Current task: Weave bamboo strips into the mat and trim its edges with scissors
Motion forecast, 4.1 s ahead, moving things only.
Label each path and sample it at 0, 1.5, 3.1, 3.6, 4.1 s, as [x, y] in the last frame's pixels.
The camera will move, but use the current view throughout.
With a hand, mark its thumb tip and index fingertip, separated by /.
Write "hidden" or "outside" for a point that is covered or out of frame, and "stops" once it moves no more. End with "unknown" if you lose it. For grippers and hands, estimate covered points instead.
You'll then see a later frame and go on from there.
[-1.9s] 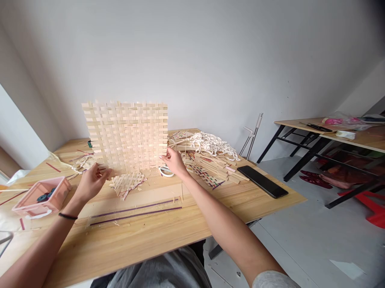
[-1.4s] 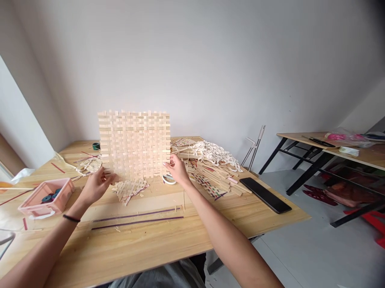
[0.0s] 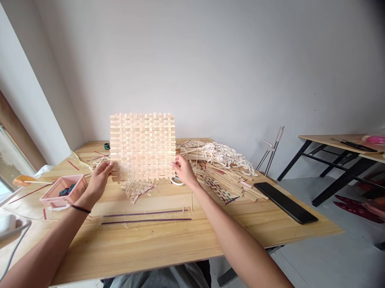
large woven bamboo mat: [143, 147] [137, 151] [133, 154] [133, 155] [138, 152]
left hand: [116, 162]/[113, 169] [110, 161]/[105, 164] [118, 165]/[113, 167] [119, 164]/[115, 166] [116, 164]/[108, 169]
right hand: [170, 163]/[173, 163] [165, 167]/[169, 166] [163, 168]/[168, 167] [163, 168]/[167, 167] [166, 166]/[171, 166]

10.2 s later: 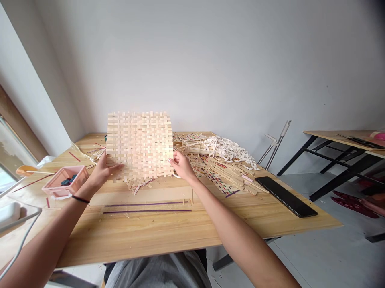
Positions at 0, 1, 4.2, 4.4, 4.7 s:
large woven bamboo mat: [140, 146] [140, 145] [134, 190] [129, 139] [122, 136]
left hand: [126, 163]/[121, 150] [124, 159]/[121, 151] [112, 171]/[112, 169] [102, 156]/[106, 152] [110, 154]/[110, 150]
right hand: [168, 159]/[172, 160] [168, 159]/[172, 160] [180, 152]/[176, 151] [182, 152]/[180, 153] [175, 172]/[172, 168]

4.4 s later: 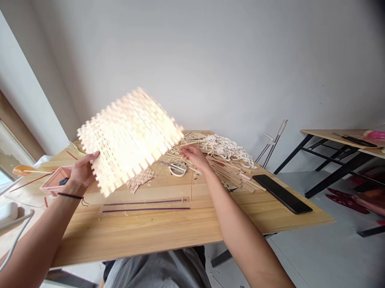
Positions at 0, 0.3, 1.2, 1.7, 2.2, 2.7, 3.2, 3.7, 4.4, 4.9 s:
large woven bamboo mat: [128, 138] [120, 134] [122, 138] [138, 155] [146, 157] [143, 154] [139, 154] [140, 155] [142, 158] [146, 161]
left hand: [100, 154]/[104, 150] [108, 152]/[108, 148] [116, 154]/[115, 154] [120, 157]/[121, 158] [117, 155]/[113, 158] [117, 154]/[110, 160] [115, 154]/[108, 153] [117, 156]/[107, 151] [120, 158]/[110, 150] [124, 162]/[113, 156]
right hand: [181, 150]/[179, 151] [174, 171]/[171, 166] [169, 153]/[168, 155] [176, 147]/[177, 148] [176, 149]/[178, 150] [175, 151]/[177, 151] [171, 151]/[175, 154] [171, 152]/[174, 154] [172, 149]/[173, 153] [171, 149]/[173, 150]

